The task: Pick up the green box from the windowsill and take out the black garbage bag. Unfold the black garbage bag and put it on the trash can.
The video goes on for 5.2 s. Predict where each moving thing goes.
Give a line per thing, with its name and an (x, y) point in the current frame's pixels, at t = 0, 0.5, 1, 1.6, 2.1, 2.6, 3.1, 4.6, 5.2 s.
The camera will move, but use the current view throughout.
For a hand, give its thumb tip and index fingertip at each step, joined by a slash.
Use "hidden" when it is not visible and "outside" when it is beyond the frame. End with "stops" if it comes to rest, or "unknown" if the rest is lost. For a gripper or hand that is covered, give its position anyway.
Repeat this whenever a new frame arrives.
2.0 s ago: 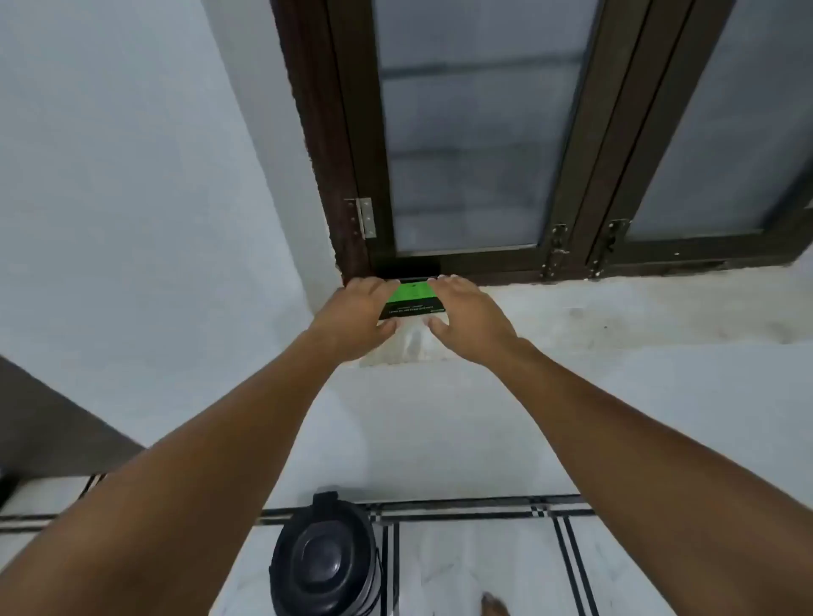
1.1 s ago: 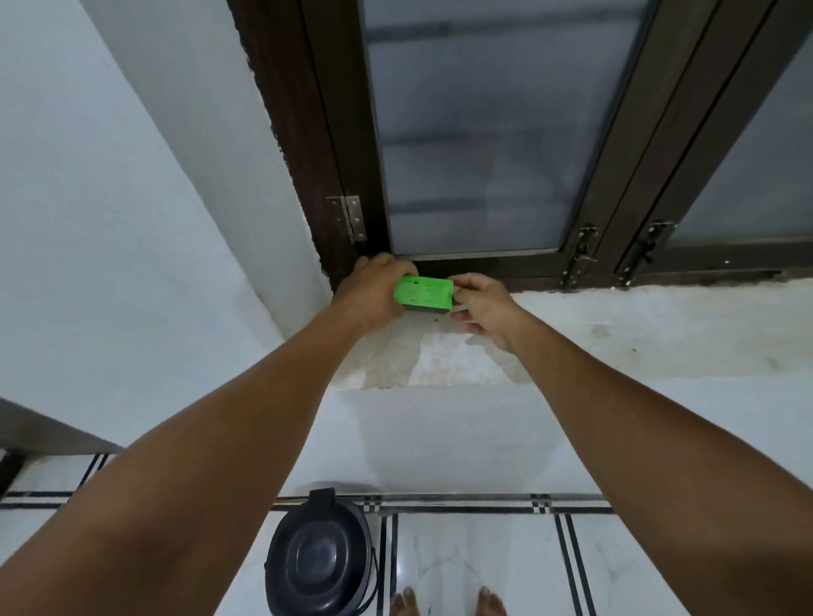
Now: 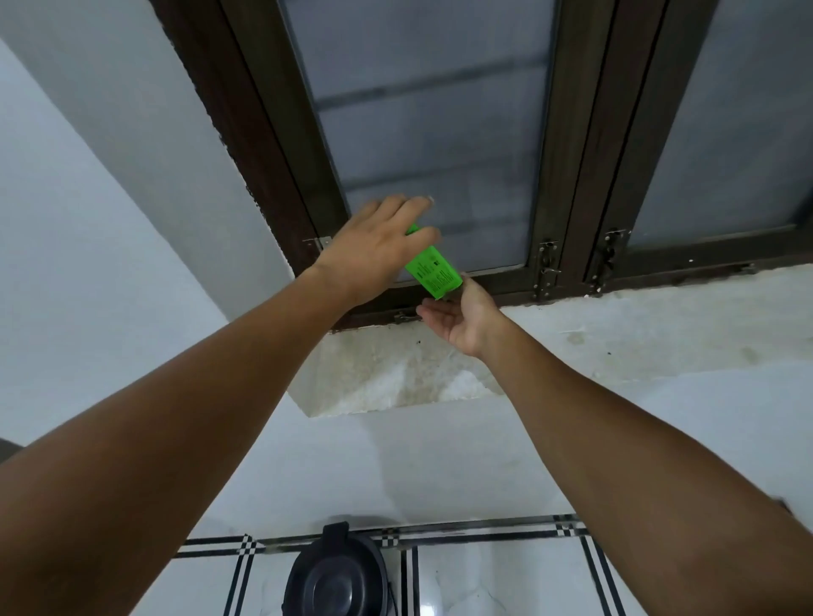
green and black cardboard box: (428, 267) (406, 284) (393, 330) (376, 348) stops
roll of black garbage bags: hidden (454, 286) (450, 282) (395, 282) (377, 296) (370, 302) (361, 314) (370, 299) (361, 305)
black garbage bag: hidden hidden hidden hidden (410, 283) (404, 300) (410, 303) (416, 311) (415, 308)
left hand: (388, 258)/(423, 231) (379, 298)/(387, 259) (370, 350)/(372, 313) (398, 283)/(399, 288) (393, 277)/(402, 286) (386, 290)/(391, 290) (381, 299)/(371, 288) (390, 283)/(389, 285) (379, 287)/(376, 292)
right hand: (456, 273)/(431, 292) (459, 274)/(459, 279) (493, 271)/(485, 267) (407, 261)/(402, 275) (417, 273)/(414, 274) (382, 273)/(395, 286) (438, 279)/(435, 268) (400, 306)/(417, 300) (422, 310)/(426, 290)

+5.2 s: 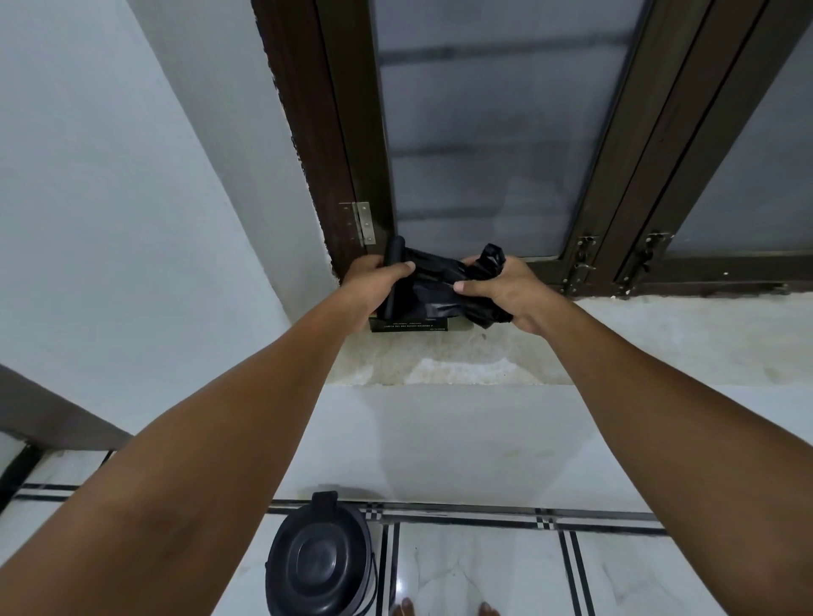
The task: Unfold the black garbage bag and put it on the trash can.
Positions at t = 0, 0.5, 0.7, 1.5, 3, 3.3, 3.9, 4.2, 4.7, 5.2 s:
roll of black garbage bags: (391, 277) (395, 282) (399, 285) (400, 291) (422, 295) (409, 296) (431, 283) (420, 269) (410, 263) (410, 270)
black garbage bag: (447, 287) (448, 293) (454, 289) (450, 299) (464, 295) (458, 302) (462, 279) (453, 280) (450, 277) (460, 287)
left hand: (413, 261)/(408, 266) (408, 268)/(409, 274) (406, 265)/(411, 274) (428, 272)/(422, 275) (445, 279)/(438, 285) (439, 266)/(438, 279) (441, 254)/(445, 268) (436, 262)/(446, 268) (420, 256)/(423, 263) (426, 245)/(428, 260)
right hand: (455, 290)/(460, 270) (462, 286)/(472, 280) (478, 286)/(481, 281) (451, 286)/(465, 287) (467, 284)/(473, 272) (450, 278)/(454, 285) (457, 249)/(457, 261) (456, 254)/(452, 267) (466, 241)/(467, 261) (438, 263)/(441, 278)

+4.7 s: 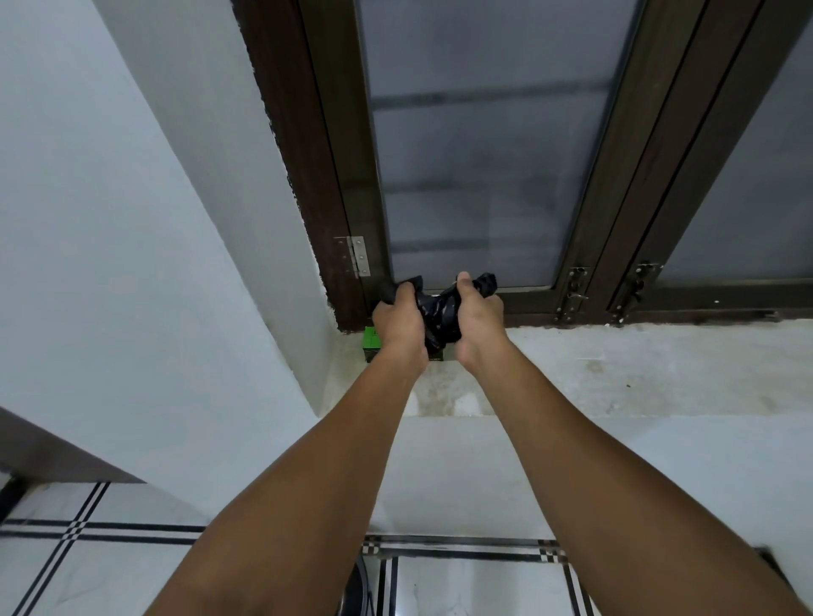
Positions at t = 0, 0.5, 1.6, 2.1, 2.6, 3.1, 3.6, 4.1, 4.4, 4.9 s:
green and black cardboard box: (373, 343) (373, 343) (373, 343) (373, 343) (373, 343) (373, 343) (417, 342) (421, 342) (418, 337) (422, 334)
roll of black garbage bags: (404, 296) (404, 302) (399, 322) (422, 318) (439, 320) (443, 328) (471, 324) (458, 339) (451, 333) (453, 328)
black garbage bag: (443, 312) (453, 323) (472, 311) (499, 349) (545, 336) stops
left hand: (413, 289)/(416, 296) (420, 278)/(422, 293) (386, 292)/(383, 304) (407, 287)/(409, 301) (428, 304)/(408, 306) (431, 321)/(423, 323) (399, 360)/(405, 319) (401, 364)/(410, 329) (400, 359)/(407, 325) (406, 358)/(409, 322)
right hand: (459, 275)/(461, 293) (431, 297)/(435, 311) (476, 277)/(464, 293) (493, 340)/(506, 327) (492, 296)/(487, 293) (456, 317)/(456, 317) (489, 311)/(493, 314) (451, 324)/(453, 327) (457, 330)/(451, 324) (466, 305)/(460, 312)

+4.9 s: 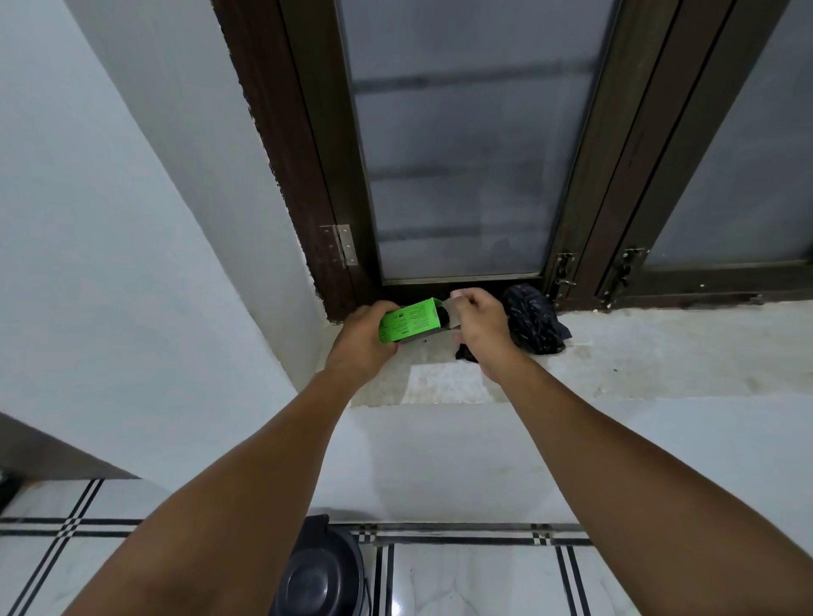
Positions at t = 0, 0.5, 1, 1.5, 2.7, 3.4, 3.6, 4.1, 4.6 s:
green and black cardboard box: (410, 321) (412, 318) (410, 329) (412, 336) (398, 345) stops
black garbage bag: (532, 320) (532, 320) (532, 320) (532, 320) (498, 335) (243, 489) (196, 554) outside outside
left hand: (396, 346)/(398, 310) (399, 342)/(397, 302) (396, 332)/(383, 314) (385, 321)/(379, 309) (490, 284)/(488, 310) (216, 427)/(244, 444) (175, 500)/(212, 493) outside outside
right hand: (455, 292)/(449, 299) (450, 294)/(448, 319) (457, 303)/(443, 321) (459, 307)/(451, 319) (529, 283)/(518, 318) (350, 421)/(343, 434) (282, 481)/(307, 441) outside outside

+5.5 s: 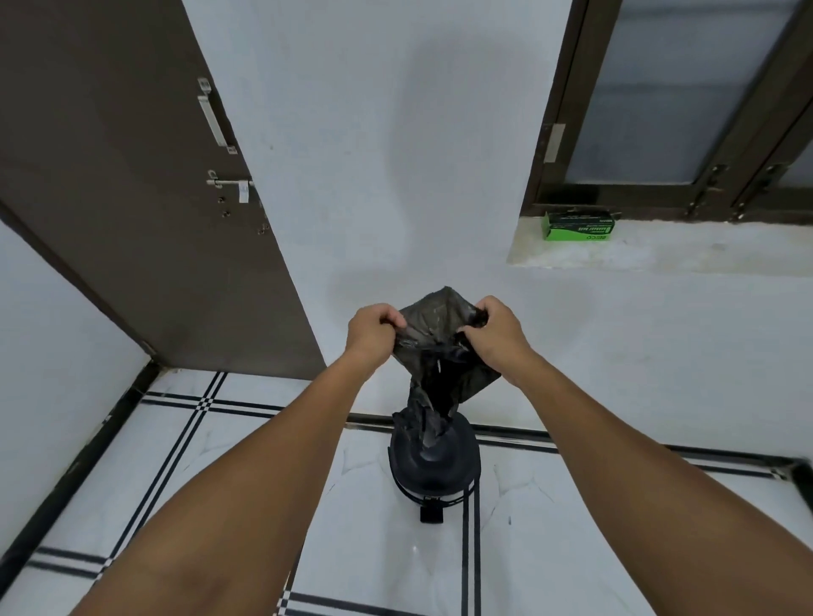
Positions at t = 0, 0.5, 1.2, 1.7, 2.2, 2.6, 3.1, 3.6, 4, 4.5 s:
black garbage bag: (440, 353) (418, 350) (436, 347) (444, 372) (450, 369) (428, 392) (409, 413) (420, 406) (428, 423) (421, 462)
left hand: (376, 334)/(402, 328) (385, 333)/(392, 312) (393, 369)/(388, 370) (412, 337)/(418, 330) (385, 359)/(395, 347) (373, 376)/(382, 369) (362, 406)/(362, 369) (375, 401)/(384, 353) (399, 433)/(405, 389) (404, 474)/(403, 446)
right hand: (459, 327)/(471, 324) (472, 325)/(495, 341) (485, 342)/(468, 330) (472, 340)/(459, 329) (510, 336)/(515, 334) (489, 358)/(475, 348) (465, 396)/(456, 380) (471, 387)/(465, 374) (476, 386)/(464, 380) (473, 425)/(464, 424)

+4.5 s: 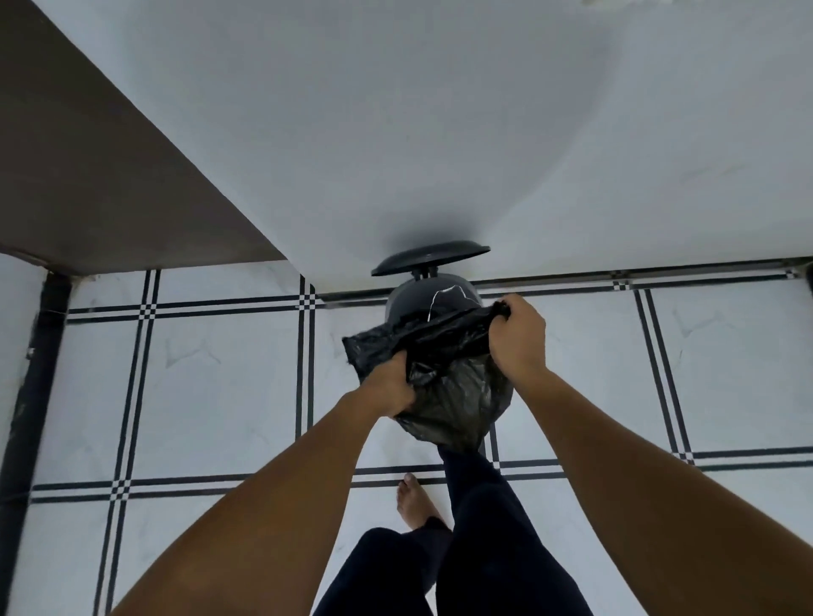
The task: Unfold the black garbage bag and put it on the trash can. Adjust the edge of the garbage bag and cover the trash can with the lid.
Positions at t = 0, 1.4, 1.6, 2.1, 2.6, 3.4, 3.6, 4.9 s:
black garbage bag: (438, 371) (436, 359) (434, 347) (432, 329) (433, 321) stops
left hand: (419, 390)/(409, 349) (391, 376)/(382, 360) (386, 366)/(379, 351) (380, 322)/(385, 323) (389, 308)/(384, 295) (389, 299)/(390, 294) (397, 304)/(395, 291) (438, 340)/(422, 334)
right hand: (510, 318)/(496, 318) (500, 351)/(495, 340) (503, 339)/(499, 334) (496, 310)/(495, 304) (457, 298)/(463, 282) (458, 281)/(468, 288) (457, 285)/(473, 271) (459, 315)/(458, 291)

